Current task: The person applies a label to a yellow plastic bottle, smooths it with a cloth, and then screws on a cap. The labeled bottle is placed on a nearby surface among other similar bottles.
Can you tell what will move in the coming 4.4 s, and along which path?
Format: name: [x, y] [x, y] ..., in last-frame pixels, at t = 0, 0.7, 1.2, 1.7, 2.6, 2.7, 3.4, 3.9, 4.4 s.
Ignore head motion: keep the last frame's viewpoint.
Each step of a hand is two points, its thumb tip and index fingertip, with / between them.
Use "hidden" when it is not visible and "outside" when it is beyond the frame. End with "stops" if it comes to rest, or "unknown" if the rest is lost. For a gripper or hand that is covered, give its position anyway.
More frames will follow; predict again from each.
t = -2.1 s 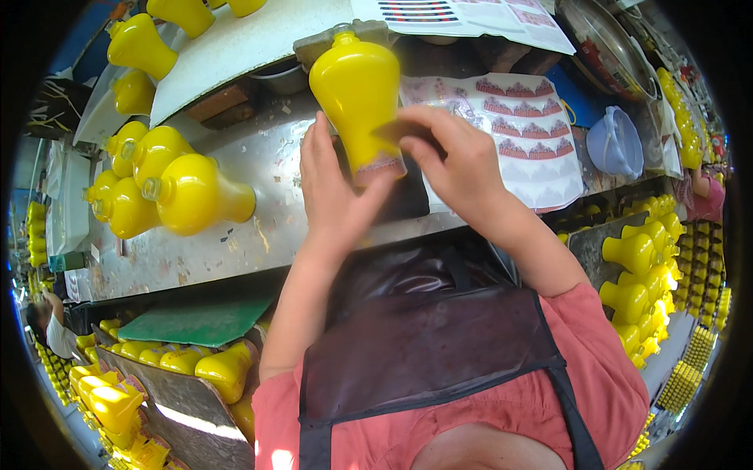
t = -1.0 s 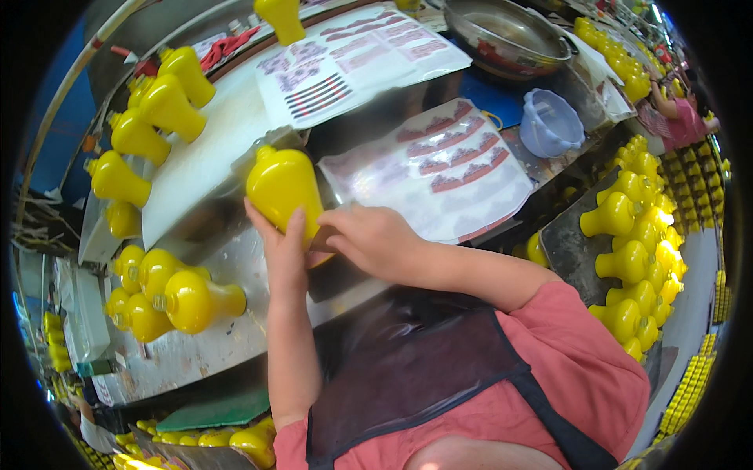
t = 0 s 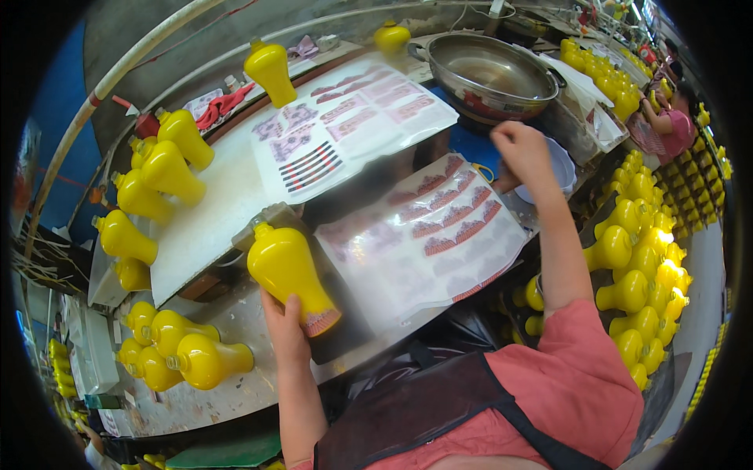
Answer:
flat brown squeegee: [506, 179] [449, 173] [441, 183] [338, 288] [346, 289] [347, 288] [365, 309] stops
translucent decal with red lettering: [431, 116] [421, 119] [393, 161] [262, 264] [281, 270] [282, 269] [292, 270] stops
left hand: [294, 295]/[274, 271] [299, 297]/[274, 272] [296, 290]/[268, 260] [279, 280]/[252, 259] [307, 288]/[255, 264] [308, 288]/[255, 263] [284, 294]/[256, 268] [299, 297]/[254, 269] [298, 296]/[256, 268]
right hand: [495, 135]/[496, 132] [433, 138]/[426, 128] [397, 150]/[394, 152] [300, 265]/[280, 263] [302, 268]/[274, 249] [303, 267]/[276, 247] [325, 286]/[315, 227] stops

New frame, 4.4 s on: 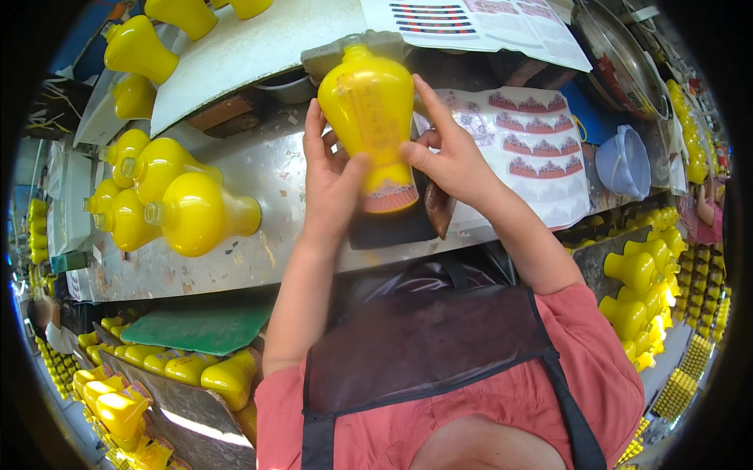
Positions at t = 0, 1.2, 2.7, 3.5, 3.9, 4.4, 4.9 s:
flat brown squeegee: [439, 207] [428, 183] hidden hidden [405, 131] [428, 145] [421, 151]
left hand: [366, 152]/[315, 102] [386, 153]/[320, 106] [342, 149]/[312, 107] [321, 145]/[316, 106] [345, 138]/[317, 102] [363, 111]/[311, 69] [360, 114]/[354, 82]
right hand: [400, 151]/[416, 81] [381, 123]/[403, 68] [405, 187]/[398, 176] [378, 230]/[371, 217] [406, 152]/[405, 126] [421, 97]/[410, 82] [384, 114]/[369, 78]

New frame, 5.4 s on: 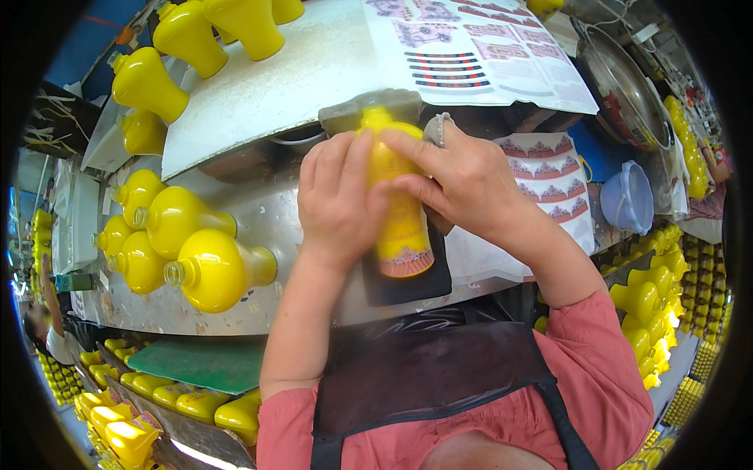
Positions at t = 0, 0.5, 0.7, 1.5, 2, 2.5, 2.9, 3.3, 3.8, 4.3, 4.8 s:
flat brown squeegee: [440, 220] [443, 218] [446, 218] [455, 217] [457, 217] [452, 132] [409, 139] [412, 156] [416, 175] [420, 192] [397, 134]
left hand: [387, 177]/[366, 132] [379, 162]/[361, 124] [370, 143]/[363, 127] [355, 142]/[365, 128] [356, 140]/[368, 129] [358, 140]/[365, 123] [358, 141]/[361, 121] [345, 144]/[359, 122] [371, 142]/[363, 122] [339, 142]/[355, 121] [395, 173]/[355, 124]
right hand: [396, 183]/[383, 133] [398, 178]/[377, 136] [400, 178]/[378, 132] [400, 180]/[381, 123] [401, 181]/[381, 123] [444, 103]/[428, 101] [422, 128]/[417, 106] [405, 269]/[401, 262] [426, 262]/[415, 259] [432, 200]/[436, 179] [408, 120]/[396, 98]

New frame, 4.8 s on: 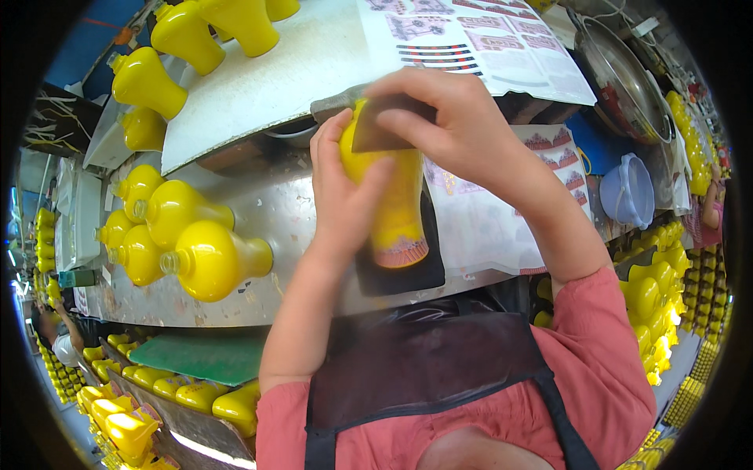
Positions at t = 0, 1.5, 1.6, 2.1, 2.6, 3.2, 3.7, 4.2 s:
yellow bottle with patterned base band: [386, 180] [377, 176] [377, 175] [372, 172] [375, 176] [380, 173] stops
flat brown squeegee: [386, 125] [417, 176] [412, 188] [475, 196] [488, 161] [493, 163] [532, 223] [447, 170]
purple floral decal: [461, 177] [461, 177] [461, 177] [461, 177] [461, 177] [457, 174] [470, 249] [387, 183]
left hand: [387, 164]/[347, 117] [301, 141]/[356, 125] [286, 147]/[344, 128] [282, 165]/[312, 146] [345, 165]/[327, 137] [357, 161]/[343, 133] [352, 158]/[347, 129] [383, 201]/[327, 153]
right hand: [396, 111]/[384, 89] [425, 186]/[432, 167] [426, 187]/[429, 180] [471, 172]/[465, 159] [473, 142]/[467, 128] [472, 135]/[472, 127] [475, 163]/[471, 150] [379, 131]/[386, 120]

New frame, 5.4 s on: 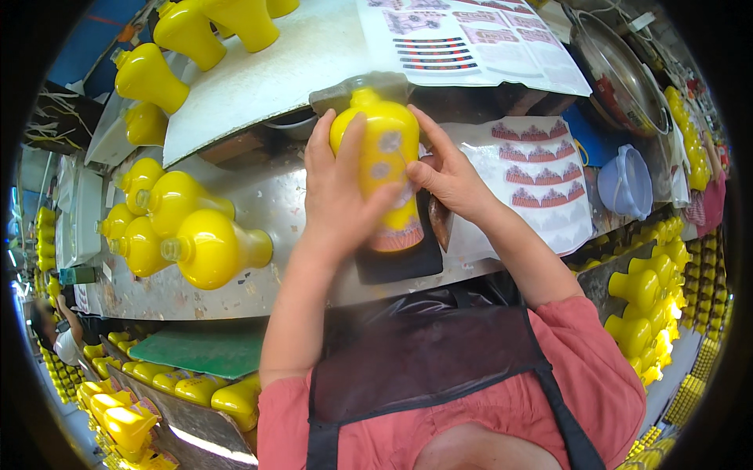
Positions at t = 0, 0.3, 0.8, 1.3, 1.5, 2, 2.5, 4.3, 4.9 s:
flat brown squeegee: [440, 219] [445, 226] [453, 228] [447, 235] [457, 232] [442, 239] [455, 231] [434, 211] [434, 210]
left hand: [403, 184]/[350, 114] [386, 185]/[325, 111] [371, 186]/[311, 129] [363, 194]/[318, 138] [357, 193]/[310, 138] [383, 188]/[319, 126] [351, 176]/[314, 129] [394, 178]/[352, 123] [393, 178]/[349, 121]
right hand: [405, 168]/[410, 111] [408, 177]/[414, 115] [414, 184]/[415, 118] [413, 182]/[416, 117] [415, 183]/[416, 121] [404, 191]/[415, 123] [415, 179]/[417, 123] [394, 157]/[402, 106] [395, 156]/[401, 105]

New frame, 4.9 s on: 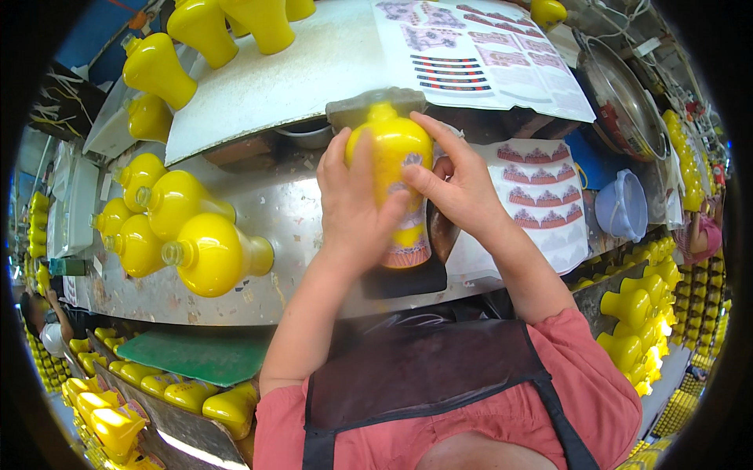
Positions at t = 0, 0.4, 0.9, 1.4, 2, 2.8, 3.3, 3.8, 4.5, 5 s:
flat brown squeegee: [442, 228] [451, 223] [466, 165] hidden hidden [432, 252] [451, 239] [442, 229] [447, 217] [393, 217]
purple floral decal: [406, 183] [408, 202] [407, 185] [403, 185] [392, 182] stops
left hand: [403, 194]/[365, 135] [401, 193]/[360, 134] [402, 196]/[357, 132] [392, 189]/[349, 132] [370, 166]/[339, 128] [384, 184]/[355, 129] [410, 197]/[355, 129] [413, 202]/[353, 131] [412, 204]/[350, 132] [360, 203]/[340, 160]
right hand: [408, 173]/[415, 122] [400, 177]/[376, 145] [438, 98]/[430, 92] [416, 153]/[390, 142] [435, 257]/[423, 247] [408, 207]/[423, 143] [420, 192]/[422, 145] [402, 175]/[419, 122] [410, 159]/[414, 131] [410, 213]/[402, 187]

